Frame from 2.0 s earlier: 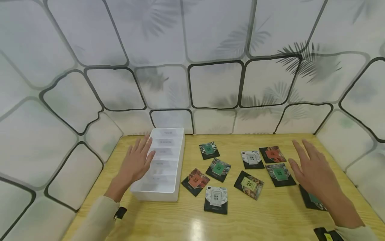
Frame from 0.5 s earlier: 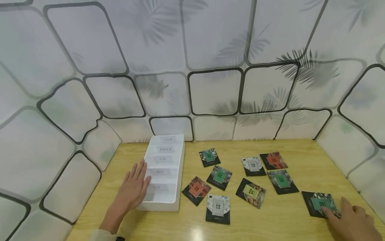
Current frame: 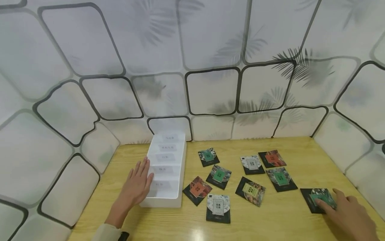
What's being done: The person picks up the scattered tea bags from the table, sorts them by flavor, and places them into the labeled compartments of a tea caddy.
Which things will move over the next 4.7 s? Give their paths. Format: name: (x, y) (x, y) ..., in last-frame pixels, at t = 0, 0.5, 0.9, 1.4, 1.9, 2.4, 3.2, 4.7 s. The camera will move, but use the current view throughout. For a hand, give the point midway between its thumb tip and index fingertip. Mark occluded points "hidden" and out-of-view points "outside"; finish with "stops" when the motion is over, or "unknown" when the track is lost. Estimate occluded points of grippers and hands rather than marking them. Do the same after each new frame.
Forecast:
green and black tea bag packet: (319, 200) (317, 199) (316, 197) (320, 192) (320, 188) (308, 179) (290, 169) (257, 156)
right hand: (326, 200) (320, 195) (316, 194) (320, 187) (321, 183) (311, 174) (294, 165) (260, 152)

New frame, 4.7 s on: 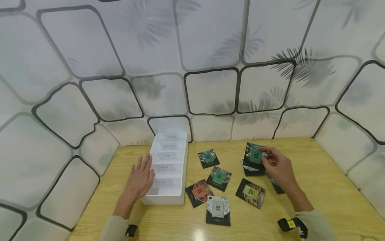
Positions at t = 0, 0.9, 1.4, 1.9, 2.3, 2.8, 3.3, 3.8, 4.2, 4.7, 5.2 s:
green and black tea bag packet: (256, 157) (236, 152) (225, 150) (211, 147) (201, 146) (190, 140) (181, 134) (179, 135) (176, 139) (174, 144) (177, 147)
right hand: (260, 153) (240, 148) (228, 145) (214, 143) (205, 140) (195, 136) (186, 130) (183, 131) (180, 134) (179, 140) (182, 141)

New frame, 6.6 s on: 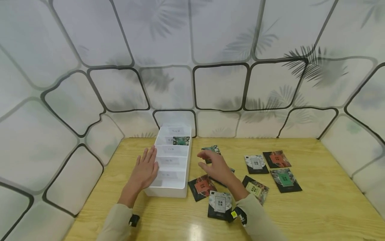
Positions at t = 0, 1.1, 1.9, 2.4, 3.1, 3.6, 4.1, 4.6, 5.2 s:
red and black tea bag packet: (202, 187) (201, 188) (200, 185) (201, 178) (206, 168) (212, 162) (211, 156) (212, 156) (208, 156)
right hand: (197, 159) (199, 187) (197, 183) (200, 177) (206, 163) (210, 158) (212, 154) stops

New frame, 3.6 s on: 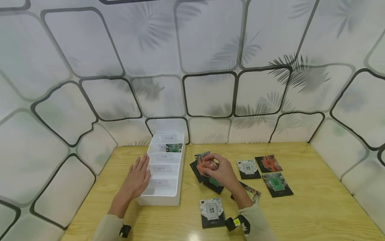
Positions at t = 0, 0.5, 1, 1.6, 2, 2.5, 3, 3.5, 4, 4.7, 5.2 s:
red and black tea bag packet: (204, 167) (203, 161) (203, 162) (199, 162) (192, 163) (184, 166) (172, 168) (165, 176) (162, 183) (166, 187) (167, 188)
right hand: (202, 164) (204, 160) (202, 159) (201, 160) (196, 159) (188, 161) (176, 165) (168, 173) (165, 181) (170, 181) (183, 183)

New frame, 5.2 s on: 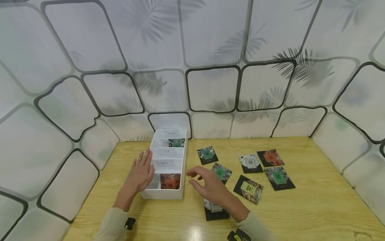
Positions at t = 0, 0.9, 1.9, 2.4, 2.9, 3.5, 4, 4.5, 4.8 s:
white and black tea bag packet: (215, 208) (215, 208) (216, 206) (215, 199) (217, 189) (218, 179) (216, 174) (211, 172) (211, 171)
right hand: (187, 177) (207, 196) (212, 203) (210, 196) (213, 186) (217, 174) (216, 169) (214, 166) (215, 165)

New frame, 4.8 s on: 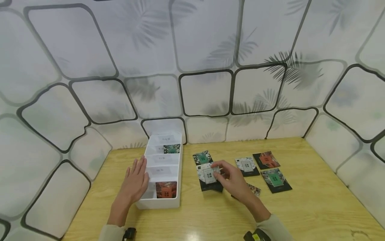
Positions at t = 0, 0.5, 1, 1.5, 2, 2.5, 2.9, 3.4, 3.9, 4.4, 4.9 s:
white and black tea bag packet: (209, 177) (204, 172) (196, 161) (187, 155) (180, 151) (173, 147) (169, 149) (168, 154) (167, 157) (168, 158) (169, 161)
right hand: (211, 170) (206, 166) (197, 156) (191, 149) (183, 145) (177, 143) (172, 145) (171, 150) (171, 154) stops

